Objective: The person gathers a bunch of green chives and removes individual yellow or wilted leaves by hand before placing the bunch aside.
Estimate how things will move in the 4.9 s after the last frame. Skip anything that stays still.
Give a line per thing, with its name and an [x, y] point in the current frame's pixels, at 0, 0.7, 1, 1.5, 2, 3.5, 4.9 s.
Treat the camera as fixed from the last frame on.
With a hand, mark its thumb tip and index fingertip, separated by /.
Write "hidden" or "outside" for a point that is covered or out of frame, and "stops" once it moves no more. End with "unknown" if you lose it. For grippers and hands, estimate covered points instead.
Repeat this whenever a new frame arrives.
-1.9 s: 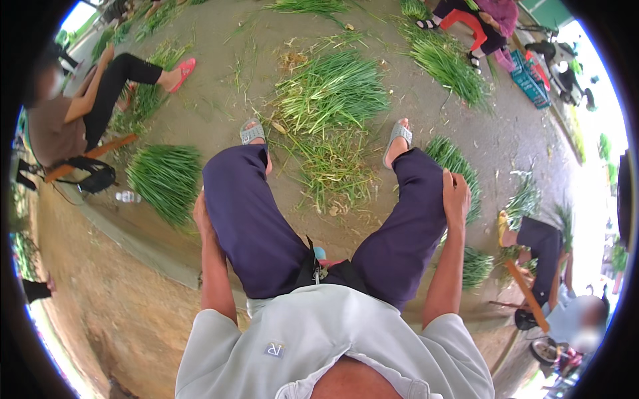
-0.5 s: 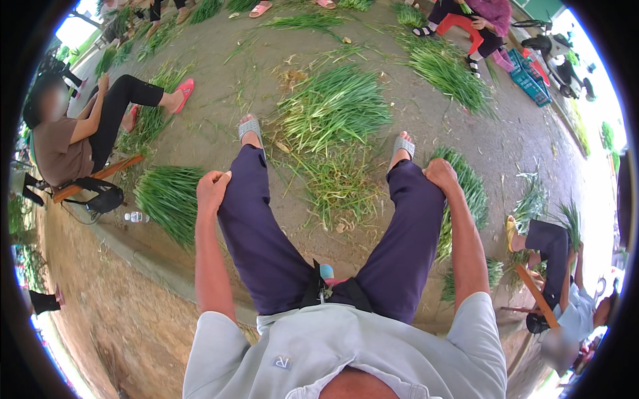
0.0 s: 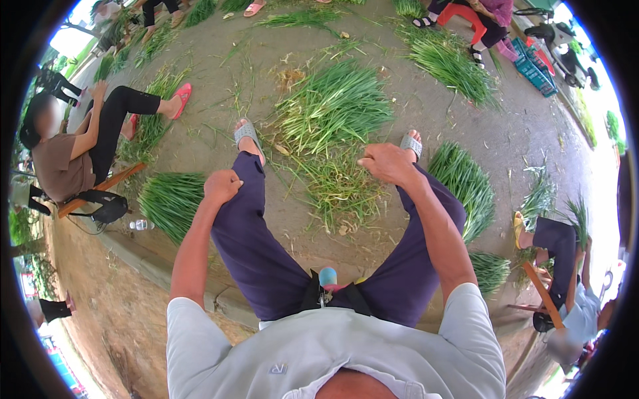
left hand: [241, 183]/[236, 182] [327, 112]/[324, 112] [335, 100]/[330, 97] [316, 109]/[312, 108] [333, 107]/[323, 103] [324, 125]/[322, 113] [312, 122]/[310, 122]
right hand: [363, 162]/[373, 163] [373, 199]/[374, 188] [389, 190]/[387, 175] [388, 188]/[383, 174] [389, 189]/[380, 174] [384, 194]/[378, 180] [388, 202]/[384, 188]

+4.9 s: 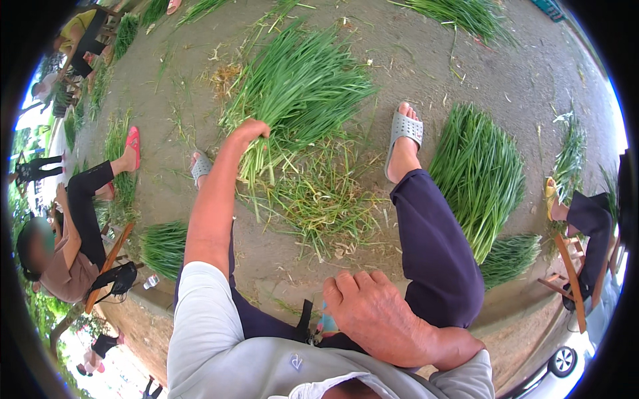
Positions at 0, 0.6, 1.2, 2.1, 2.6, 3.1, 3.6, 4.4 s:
bunch of green chives: [277, 105] [270, 109] [268, 108] [198, 68] [253, 133] [240, 153] [252, 163] [254, 168]
left hand: [265, 134]/[263, 133] [270, 143]/[267, 144] [268, 142]/[266, 145] [202, 98]/[212, 99] [258, 180]/[272, 173] [258, 198]/[264, 188] [268, 208]/[276, 187] [273, 211]/[277, 184]
right hand: [355, 308]/[348, 291] [350, 315]/[346, 290] [348, 317]/[345, 288] [306, 250]/[331, 241] [327, 129]/[314, 148] [293, 159]/[292, 156] [284, 168]/[294, 165] [328, 139]/[341, 132]

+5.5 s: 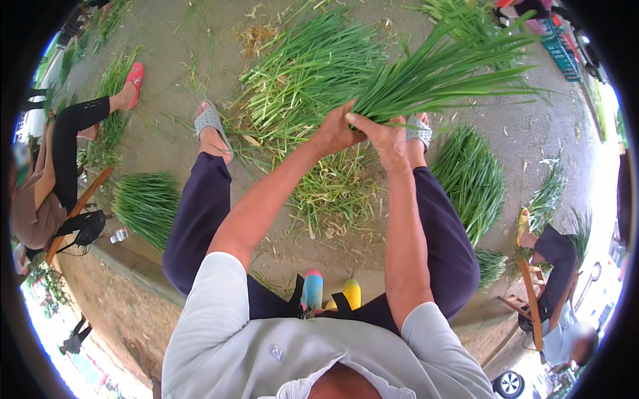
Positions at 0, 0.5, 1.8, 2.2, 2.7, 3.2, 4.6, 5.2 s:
bunch of green chives: [409, 88] [372, 99] [326, 134] [291, 133] [181, 135] [138, 153] [259, 111] [239, 113]
left hand: [369, 134]/[370, 102] [354, 120]/[352, 104] [333, 210]/[343, 188] [307, 181]/[312, 160] [197, 122]/[201, 121] [150, 137]/[158, 132] [288, 117]/[306, 113] [258, 107]/[270, 102]
right hand: [351, 117]/[361, 101] [342, 119]/[347, 112] [313, 132]/[310, 120] [272, 116]/[283, 107] [331, 138]/[335, 140] [316, 159]/[320, 149] [320, 140]/[322, 152] [323, 203]/[331, 178]

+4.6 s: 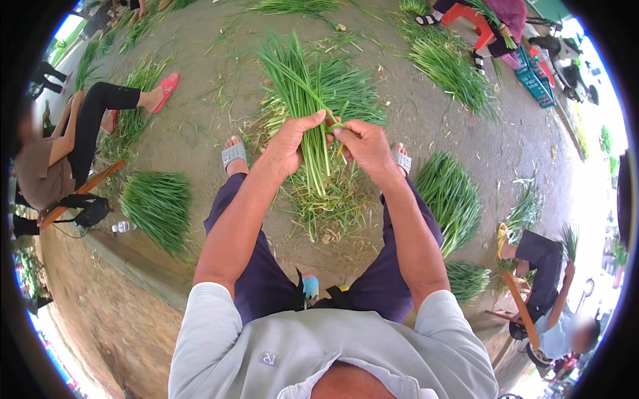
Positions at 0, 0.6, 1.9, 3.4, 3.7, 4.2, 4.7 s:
bunch of green chives: [304, 108] [292, 106] [266, 96] [311, 90] [313, 109] [355, 95] [297, 110]
left hand: [322, 112]/[330, 114] [306, 103]/[311, 104] [282, 92]/[287, 92] [334, 120]/[336, 122] [333, 128]/[337, 132] [335, 141]/[346, 151] [321, 118]/[330, 120]
right hand: [338, 131]/[338, 140] [338, 168]/[342, 158] [356, 164]/[356, 159] [316, 150]/[315, 153] [317, 153]/[317, 158] [345, 138]/[347, 145] [312, 168]/[316, 165]

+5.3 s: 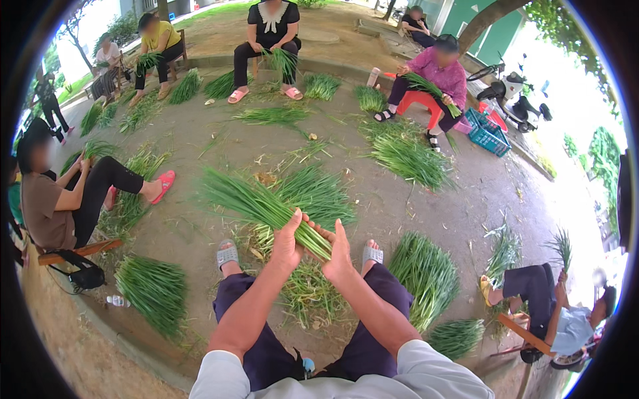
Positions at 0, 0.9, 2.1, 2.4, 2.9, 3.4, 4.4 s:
bunch of green chives: [270, 211] [279, 196] [291, 203] [299, 201] [306, 203] [308, 205] [334, 244]
left hand: [298, 210]/[299, 213] [311, 209]/[315, 220] [315, 210]/[319, 218] [323, 216]/[324, 224] [329, 222]/[331, 228] [330, 224]/[332, 229] [344, 263]/[339, 270]
right hand: [340, 222]/[316, 230] [311, 249]/[312, 248] [346, 204]/[339, 219] [333, 212]/[325, 228] [337, 209]/[329, 228] [337, 210]/[328, 230] [338, 207]/[339, 209]

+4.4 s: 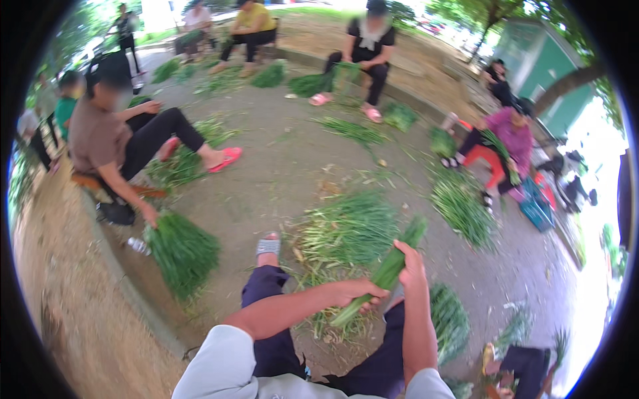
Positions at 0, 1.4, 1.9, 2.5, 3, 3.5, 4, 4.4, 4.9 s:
bunch of green chives: [384, 274] [376, 241] [369, 250] [361, 236] [359, 236] [353, 226] [352, 232] [357, 234] [352, 231]
left hand: [388, 295]/[382, 299] [391, 264]/[390, 272] [386, 259]/[389, 265] [371, 231]/[376, 231] [368, 230]/[374, 229] [364, 226]/[369, 225] [369, 236]/[369, 227] [376, 245]/[374, 231] [373, 243]/[369, 230]
right hand: [399, 242]/[398, 244] [403, 249]/[407, 246] [396, 256]/[392, 253] [382, 266]/[378, 267] [374, 265]/[375, 267] [362, 271]/[370, 265] [379, 266]/[378, 263] [379, 259]/[374, 262] [378, 259]/[372, 261]

